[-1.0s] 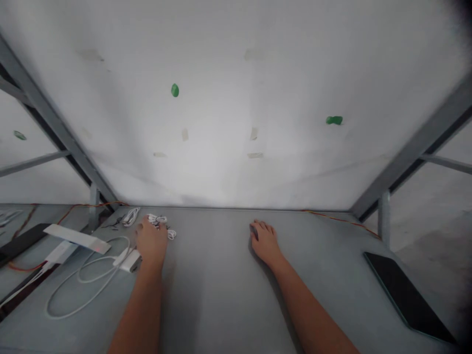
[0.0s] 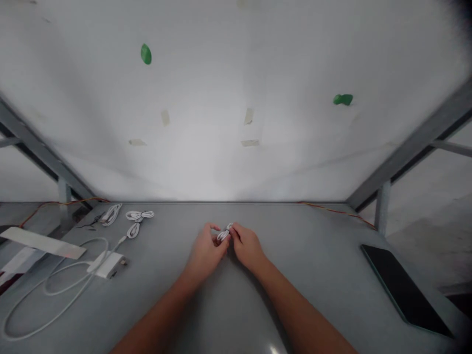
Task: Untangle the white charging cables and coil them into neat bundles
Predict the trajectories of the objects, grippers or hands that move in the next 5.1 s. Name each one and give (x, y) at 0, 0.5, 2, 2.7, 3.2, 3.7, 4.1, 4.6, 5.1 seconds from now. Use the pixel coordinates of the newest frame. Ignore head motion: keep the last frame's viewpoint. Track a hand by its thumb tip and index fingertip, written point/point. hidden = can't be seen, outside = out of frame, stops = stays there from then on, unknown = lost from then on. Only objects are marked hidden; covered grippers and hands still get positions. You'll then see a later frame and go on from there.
white charging cable: (224, 233) (232, 230) (199, 230) (212, 222) (259, 215) (299, 218) stops
white charging cable: (139, 214) (139, 214) (139, 214) (139, 214) (139, 214) (185, 210) (223, 228) (230, 228) (221, 237)
short black twist tie: hidden hidden (227, 231) (299, 263) stops
long black twist tie: hidden hidden hidden hidden hidden hidden (223, 228) (231, 228) (225, 237)
left hand: (229, 235)/(221, 231) (237, 244)/(232, 227) (208, 221)/(203, 227) (216, 225)/(218, 227) (198, 221)/(196, 208) (187, 219)/(190, 218) (223, 234)/(225, 228) (224, 231)/(223, 219) (226, 226)/(228, 238)
right hand: (231, 229)/(230, 239) (232, 227)/(234, 239) (240, 232)/(243, 242) (291, 236)/(294, 236) (262, 214)/(260, 213) (258, 221)/(256, 215) (225, 231)/(227, 232) (230, 231)/(233, 235) (230, 239)/(228, 247)

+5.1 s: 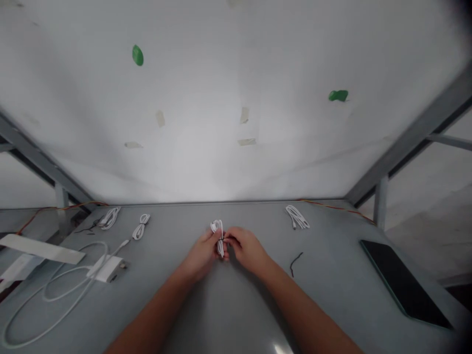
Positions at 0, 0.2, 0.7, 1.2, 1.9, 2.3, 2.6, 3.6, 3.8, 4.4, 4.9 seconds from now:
white charging cable: (219, 238) (220, 241) (227, 238) (224, 243) (217, 231) (244, 221) (275, 209) stops
white charging cable: (141, 226) (141, 226) (141, 226) (141, 226) (141, 226) (141, 226) (155, 227) (222, 230) (220, 238) (219, 239) (223, 243)
long black twist tie: (222, 239) (223, 242) (229, 235) (228, 239) (289, 258) stops
left hand: (224, 227)/(227, 239) (226, 228)/(226, 243) (233, 251)/(230, 222) (229, 238)/(232, 233) (219, 231)/(223, 226) (191, 229)/(189, 216) unknown
right hand: (229, 240)/(227, 247) (230, 242)/(223, 248) (228, 235)/(231, 239) (230, 240)/(231, 245) (282, 236)/(278, 236) (248, 221)/(244, 217) (266, 221)/(266, 211) (229, 228)/(230, 232) (227, 229)/(229, 232) (228, 234)/(228, 237) (233, 232)/(232, 235)

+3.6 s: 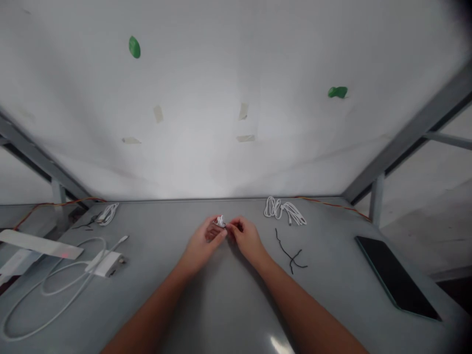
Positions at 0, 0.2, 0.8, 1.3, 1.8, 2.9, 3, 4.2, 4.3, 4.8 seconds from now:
white charging cable: (220, 222) (218, 229) (220, 229) (224, 231) (226, 239) (221, 233) (219, 240) (204, 237) (206, 243) (220, 226)
black twist tie: (225, 226) (224, 228) (226, 229) (228, 226) (230, 229) (282, 236) stops
left hand: (225, 229)/(223, 220) (226, 231)/(223, 230) (226, 232)/(223, 229) (223, 227)/(225, 223) (233, 253)/(234, 224) (220, 226)/(224, 237) (216, 224)/(226, 236) unknown
right hand: (228, 224)/(228, 228) (226, 225)/(227, 228) (227, 230)/(226, 232) (231, 227)/(231, 231) (227, 230)/(228, 232) (224, 245)/(214, 246) (223, 244)/(218, 246) (326, 200)/(323, 201) (301, 199)/(297, 198) (232, 229)/(229, 230)

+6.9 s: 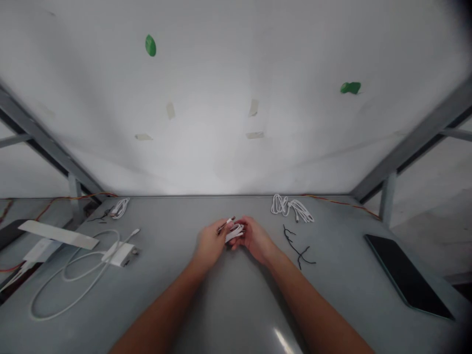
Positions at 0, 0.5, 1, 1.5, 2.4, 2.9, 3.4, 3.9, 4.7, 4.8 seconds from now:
white charging cable: (234, 232) (238, 230) (233, 224) (244, 233) (236, 224) (231, 222) (225, 230) stops
black twist tie: (290, 232) (290, 232) (290, 231) hidden hidden (226, 234) hidden hidden hidden hidden
left hand: (232, 223)/(235, 227) (232, 222)/(236, 230) (229, 221)/(232, 226) (238, 227)/(242, 226) (230, 221)/(233, 217) (224, 221)/(228, 220) (222, 226)/(228, 226) (222, 226)/(226, 228) (227, 233)/(232, 233) (228, 232)/(233, 233)
right hand: (238, 218)/(234, 225) (243, 214)/(243, 221) (295, 237)/(299, 232) unknown

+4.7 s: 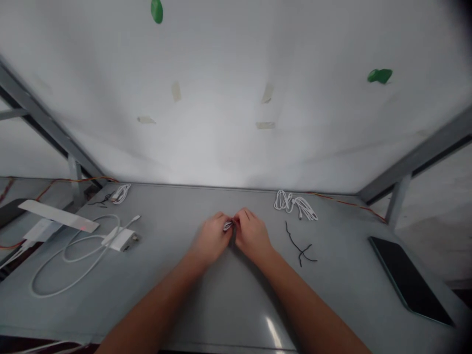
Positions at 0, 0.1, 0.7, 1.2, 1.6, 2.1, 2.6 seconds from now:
white charging cable: (228, 225) (229, 224) (237, 217) (233, 219) (233, 222) (237, 223) (228, 229)
black twist tie: hidden hidden (239, 215) (234, 218) (233, 222) (238, 220) (232, 224)
left hand: (229, 225)/(234, 226) (229, 224)/(235, 225) (235, 214)/(230, 220) (237, 218)/(237, 216) (237, 222)/(237, 219) (233, 226)/(237, 231) (236, 218)/(234, 228)
right hand: (238, 222)/(233, 225) (239, 221)/(234, 224) (240, 213)/(245, 217) (237, 217)/(240, 219) (237, 222)/(237, 226) (241, 221)/(241, 225) (241, 226)/(234, 230)

